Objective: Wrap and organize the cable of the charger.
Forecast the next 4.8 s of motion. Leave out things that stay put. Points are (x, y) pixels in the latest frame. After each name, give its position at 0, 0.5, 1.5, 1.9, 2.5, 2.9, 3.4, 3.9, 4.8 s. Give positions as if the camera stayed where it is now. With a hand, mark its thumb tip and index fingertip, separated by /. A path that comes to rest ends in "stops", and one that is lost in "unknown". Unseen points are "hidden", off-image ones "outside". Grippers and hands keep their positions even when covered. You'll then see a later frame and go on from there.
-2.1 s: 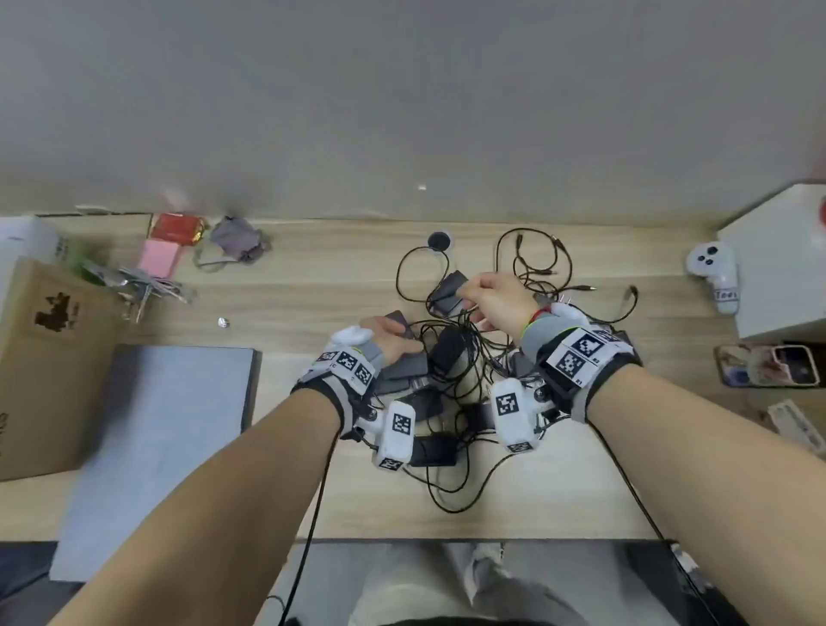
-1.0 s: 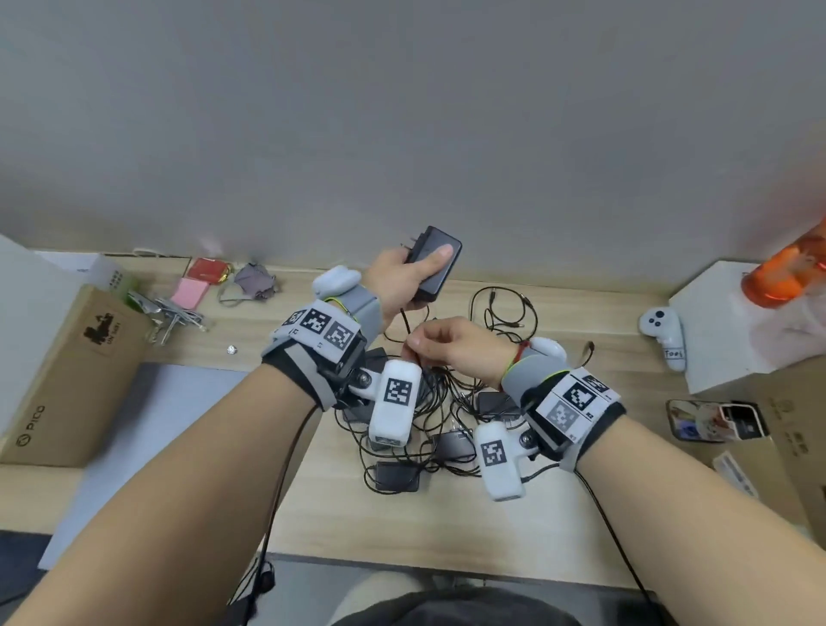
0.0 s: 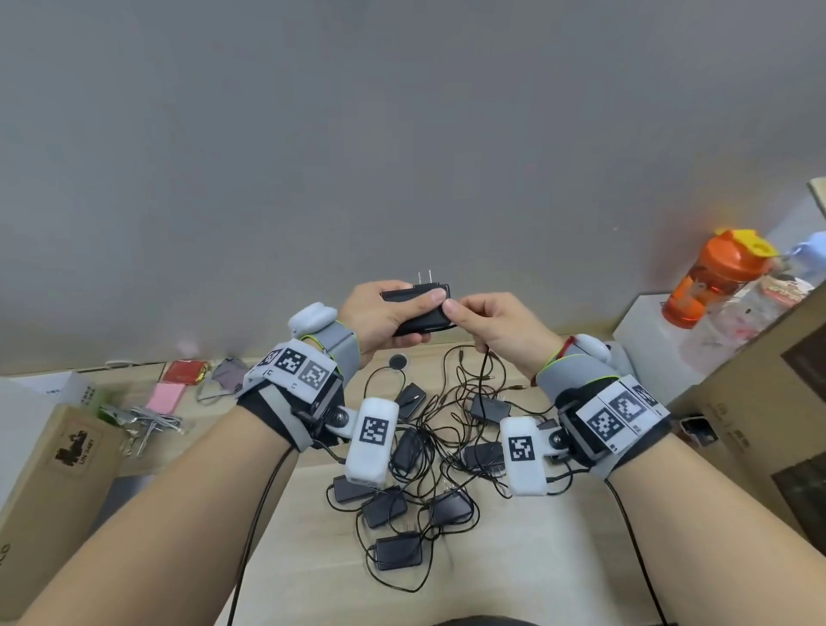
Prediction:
black charger with cable: (418, 308) (398, 310) (416, 318) (422, 320) (389, 275) (406, 304) (425, 288) (391, 274) (426, 306)
left hand: (442, 291)/(431, 299) (425, 307)/(404, 299) (442, 326)/(427, 308) (448, 330)/(432, 311) (417, 269)/(396, 262) (432, 310)/(415, 291) (446, 296)/(424, 282) (422, 273)/(390, 265) (452, 318)/(427, 293)
right hand: (445, 300)/(442, 324) (446, 300)/(452, 313) (437, 278)/(444, 286) (435, 272)/(446, 282) (408, 317)/(401, 342) (434, 265)/(442, 290) (437, 269)/(447, 295) (407, 299)/(408, 323) (440, 261)/(450, 282)

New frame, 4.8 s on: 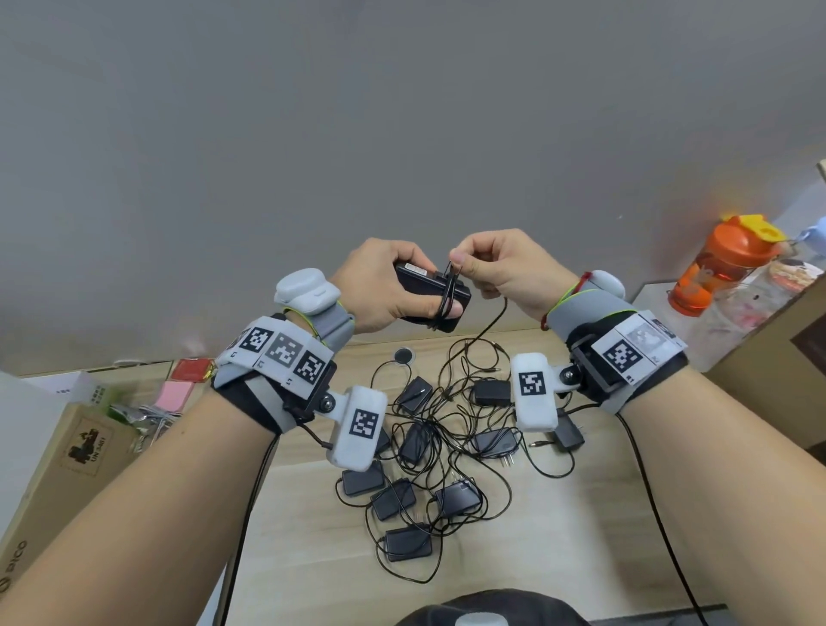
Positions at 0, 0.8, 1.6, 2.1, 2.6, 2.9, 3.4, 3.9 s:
black charger with cable: (432, 296) (399, 276) (418, 257) (384, 260) (409, 275) (409, 275) (411, 273) (421, 267)
left hand: (459, 306)/(433, 283) (426, 276)/(397, 262) (451, 255)/(423, 247) (420, 252)/(382, 250) (431, 281)/(418, 255) (428, 276)/(427, 258) (413, 270)/(412, 251) (429, 267)/(420, 242)
right hand: (446, 251)/(456, 271) (434, 259)/(435, 283) (431, 284)/(426, 307) (415, 296)/(411, 312) (434, 267)/(443, 256) (440, 259)/(447, 247) (422, 283)/(440, 271) (430, 275)/(452, 272)

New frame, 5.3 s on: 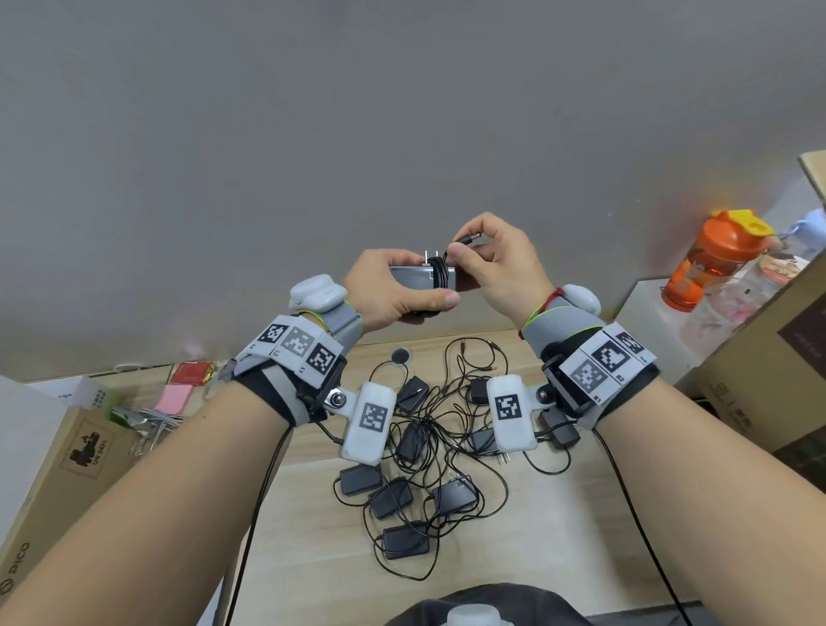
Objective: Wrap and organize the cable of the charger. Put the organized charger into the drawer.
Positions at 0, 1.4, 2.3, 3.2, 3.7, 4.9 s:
black charger with cable: (425, 283) (533, 468) outside outside outside outside
dark drawer with wooden front: hidden hidden outside (608, 604) outside outside
left hand: (456, 297)/(440, 277) (550, 467)/(531, 450) outside outside outside outside
right hand: (451, 248)/(457, 245) (557, 441)/(553, 450) outside (616, 619)/(611, 574) outside outside

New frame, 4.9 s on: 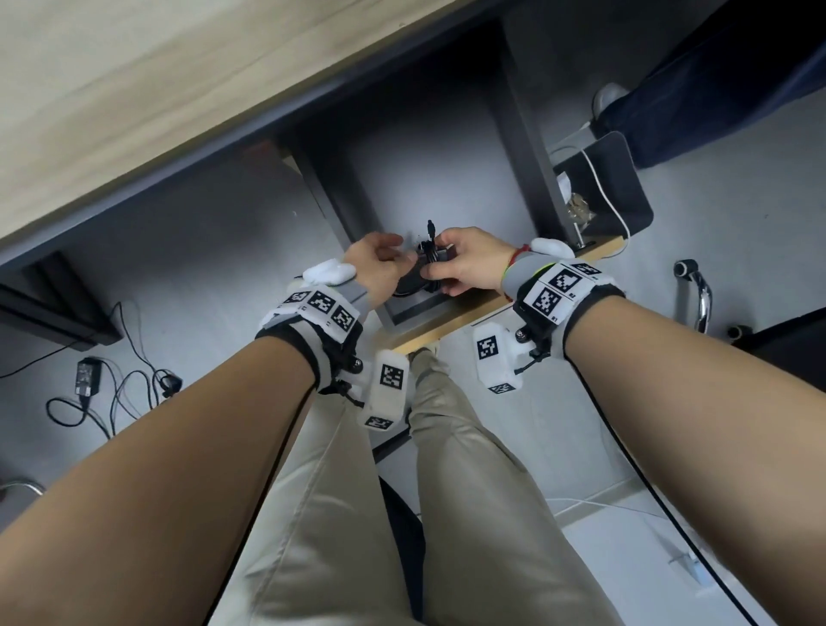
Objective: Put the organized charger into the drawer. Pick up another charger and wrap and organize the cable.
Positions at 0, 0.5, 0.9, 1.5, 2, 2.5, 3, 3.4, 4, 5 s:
black charger with cable: (422, 266) (408, 281) (408, 282) (400, 281) stops
left hand: (411, 251)/(399, 239) (362, 267)/(341, 231) (359, 266)/(342, 230) (250, 142)/(245, 136) outside outside outside outside outside unknown
right hand: (420, 274)/(425, 255) (418, 287)/(429, 257) (415, 287)/(432, 261) (337, 135)/(352, 138) outside outside outside outside outside unknown

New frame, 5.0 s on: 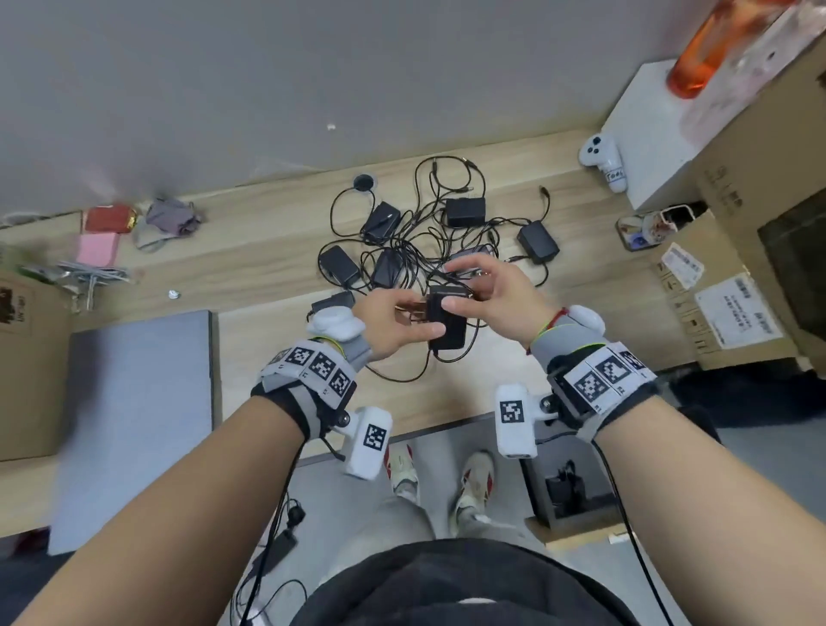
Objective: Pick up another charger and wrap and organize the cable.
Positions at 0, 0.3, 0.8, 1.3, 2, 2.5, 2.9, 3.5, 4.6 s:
black charger with cable: (447, 316) (434, 207) (435, 87) (454, 118) (405, 90) (419, 102) (439, 141) (455, 103) (430, 131)
left hand: (445, 324)/(433, 312) (445, 195)/(435, 209) (434, 51)/(434, 102) (466, 93)/(462, 125) (447, 52)/(409, 75) (468, 71)/(423, 88) (475, 135)/(445, 129) (509, 84)/(470, 85) (475, 135)/(438, 118)
right hand: (442, 304)/(444, 275) (462, 213)/(458, 216) (447, 175)/(462, 215) (496, 77)/(504, 137) (564, 37)/(577, 107) (475, 115)/(479, 147) (481, 87)/(502, 93) (485, 97)/(485, 139) (486, 29)/(497, 72)

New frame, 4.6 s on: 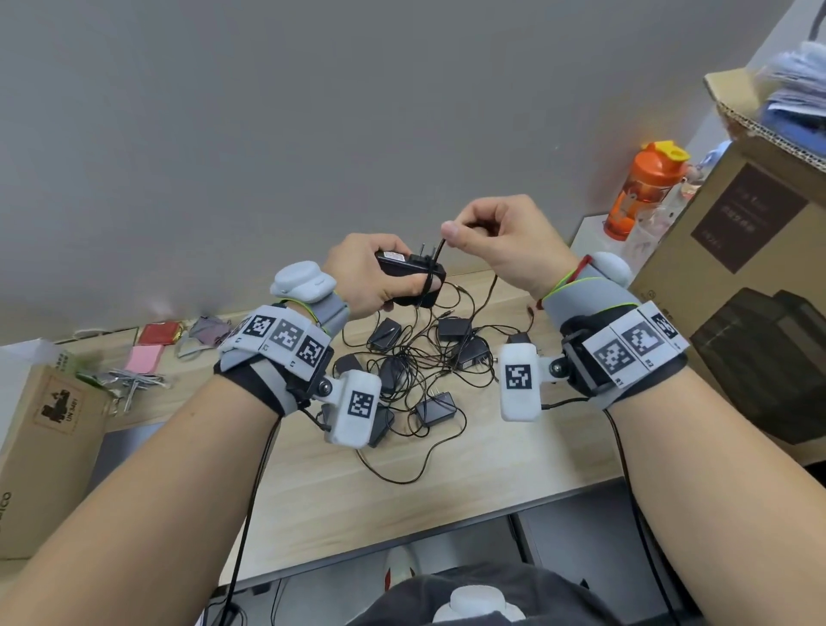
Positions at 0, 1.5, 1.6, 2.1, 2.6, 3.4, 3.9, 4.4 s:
black charger with cable: (412, 278) (426, 268) (432, 261) (408, 228) (414, 263) (430, 231) (399, 253) (417, 271)
left hand: (441, 280)/(418, 269) (456, 275)/(426, 261) (463, 267)/(431, 254) (432, 221)/(405, 224) (446, 266)/(415, 256) (455, 223)/(432, 223) (432, 248)/(399, 250) (429, 273)/(427, 260)
right hand: (442, 225)/(452, 245) (444, 221)/(450, 227) (446, 223)/(449, 234) (426, 268)/(414, 282) (445, 233)/(446, 245) (442, 268)/(436, 291) (427, 273)/(423, 295) (446, 254)/(441, 252)

